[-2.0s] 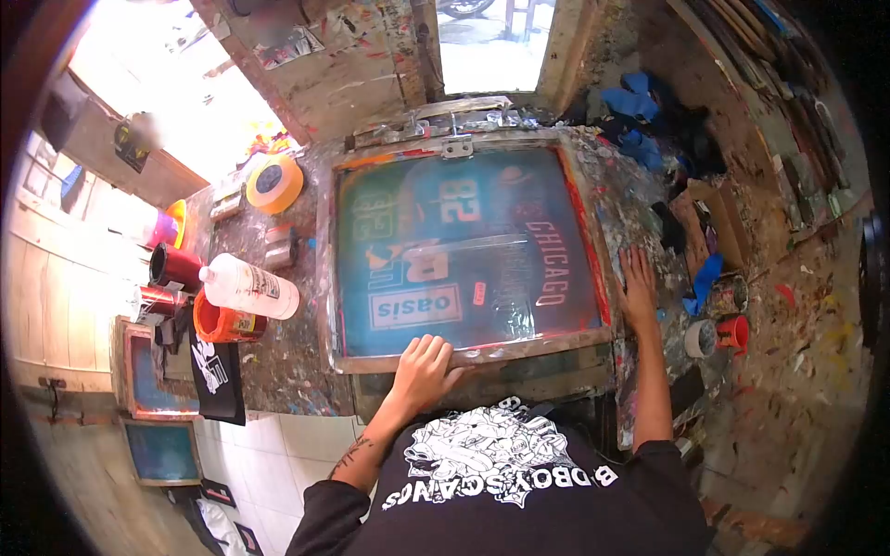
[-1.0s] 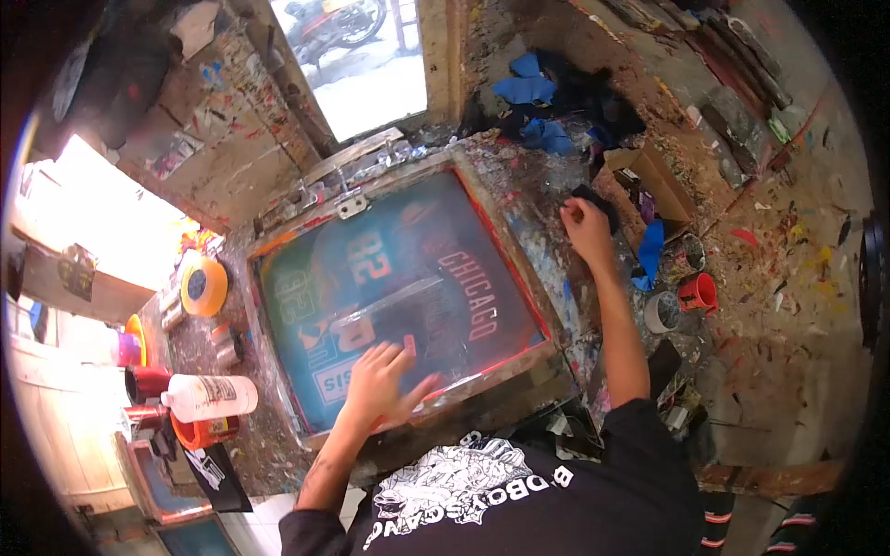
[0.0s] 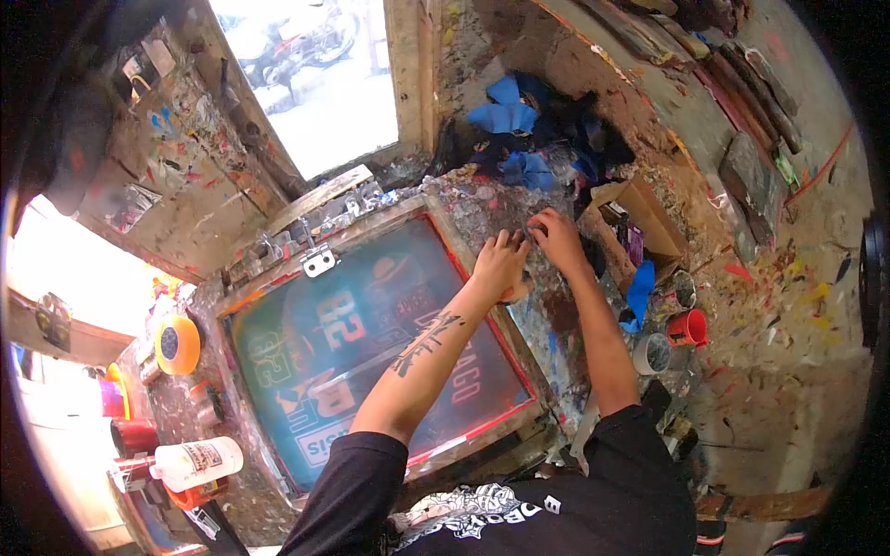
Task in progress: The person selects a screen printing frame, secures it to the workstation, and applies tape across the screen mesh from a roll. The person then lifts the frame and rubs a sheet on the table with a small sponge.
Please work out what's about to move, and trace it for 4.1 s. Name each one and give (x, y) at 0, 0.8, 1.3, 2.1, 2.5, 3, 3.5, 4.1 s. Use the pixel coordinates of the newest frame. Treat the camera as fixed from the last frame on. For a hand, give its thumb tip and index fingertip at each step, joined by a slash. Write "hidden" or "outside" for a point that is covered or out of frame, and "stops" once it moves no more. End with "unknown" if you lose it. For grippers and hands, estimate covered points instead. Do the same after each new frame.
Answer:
left hand: (528, 284)/(521, 245) (530, 286)/(522, 242) (536, 285)/(523, 240) (536, 284)/(517, 255) (535, 285)/(514, 256) (553, 329)/(560, 291) (566, 367)/(581, 337) (558, 376)/(577, 350)
right hand: (533, 230)/(535, 224) (533, 237)/(536, 237) (534, 234)/(537, 229) (533, 236)/(536, 228) (537, 228)/(531, 230) (599, 320)/(605, 313) (602, 357)/(606, 350) (596, 345)/(593, 341)

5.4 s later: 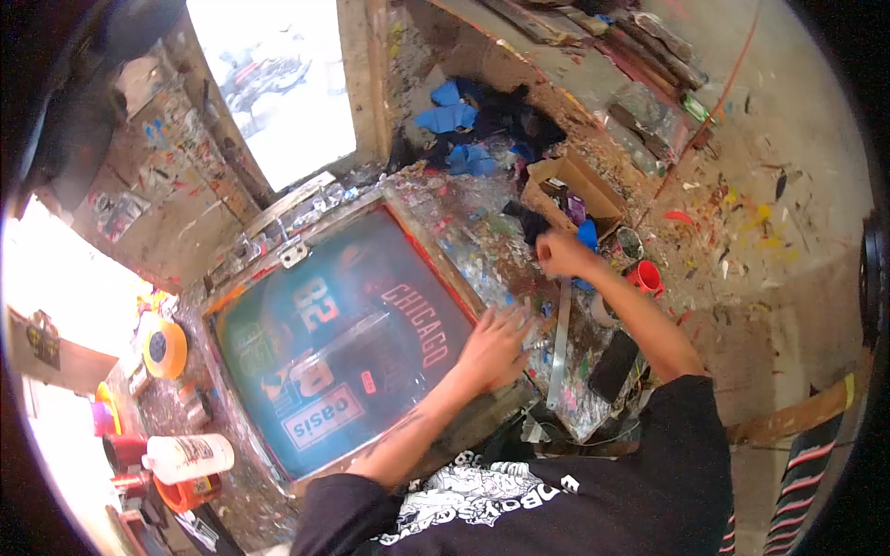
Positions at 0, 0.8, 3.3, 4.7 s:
wooden screen printing frame with teal mesh: (348, 334) (325, 311) (249, 142) (253, 141)
small black wiping cloth: (528, 221) (549, 220) (330, 337) (331, 322)
left hand: (525, 348)/(531, 318) (299, 471)/(260, 460) (103, 161)/(83, 127) (134, 185)/(87, 151)
right hand: (540, 267)/(540, 255) (553, 240)/(547, 218) (349, 343)/(334, 333) (338, 321)/(327, 319)

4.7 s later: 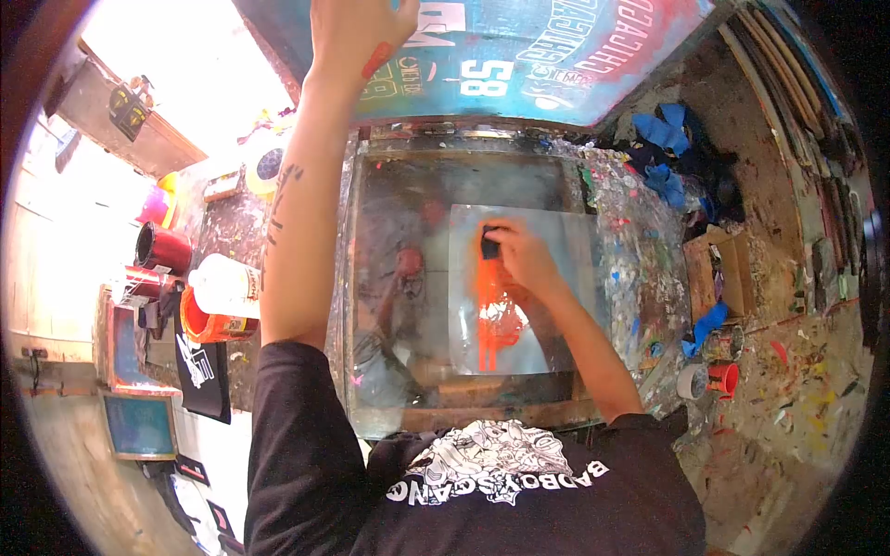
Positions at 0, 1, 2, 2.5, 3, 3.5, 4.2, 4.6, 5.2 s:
wooden screen printing frame with teal mesh: (501, 35) (490, 19) (481, 24) (482, 51) (483, 27) (480, 26) (484, 51) stops
yellow tape roll: (267, 167) (257, 170) (477, 155) (480, 157) (476, 147) (479, 149) (479, 156) stops
small black wiping cloth: (491, 243) hidden hidden hidden hidden hidden hidden (537, 216) hidden
left hand: outside (419, 21)/outside (361, 48)/outside (341, 60)/outside (362, 6)/outside outside outside (358, 18)/outside (474, 347)/(458, 269)
right hand: (498, 247)/(487, 239) (290, 191)/(292, 181) (482, 194)/(491, 174) (490, 191)/(497, 168) (489, 172)/(494, 152) (489, 171)/(493, 148) (486, 181)/(494, 155) (528, 192)/(525, 189) (507, 265)/(500, 238)

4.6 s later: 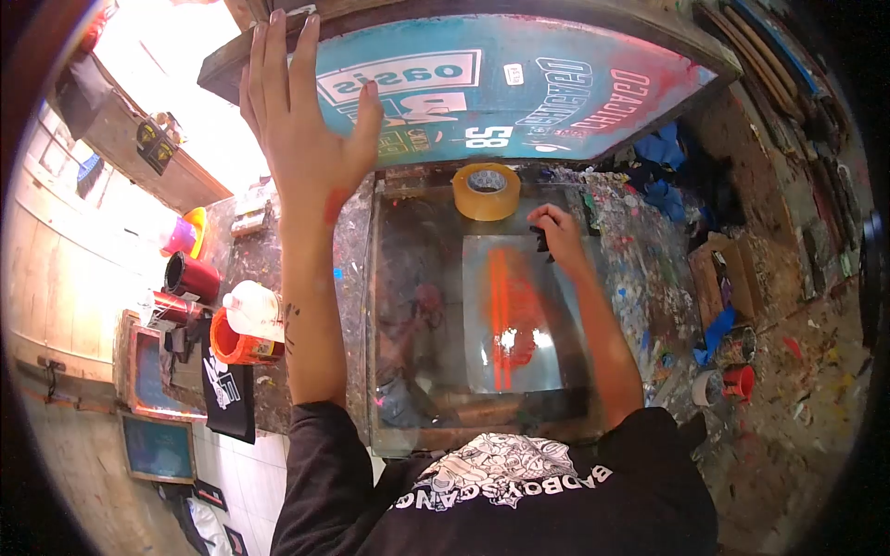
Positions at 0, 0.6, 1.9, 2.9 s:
small black wiping cloth: (542, 242) hidden hidden (497, 373)
left hand: (369, 80)/(324, 18) (489, 366)/(472, 294) (473, 381)/(466, 293) unknown
right hand: (532, 219)/(530, 217) (518, 290)/(510, 264) (504, 374)/(490, 357) (505, 380)/(497, 366)

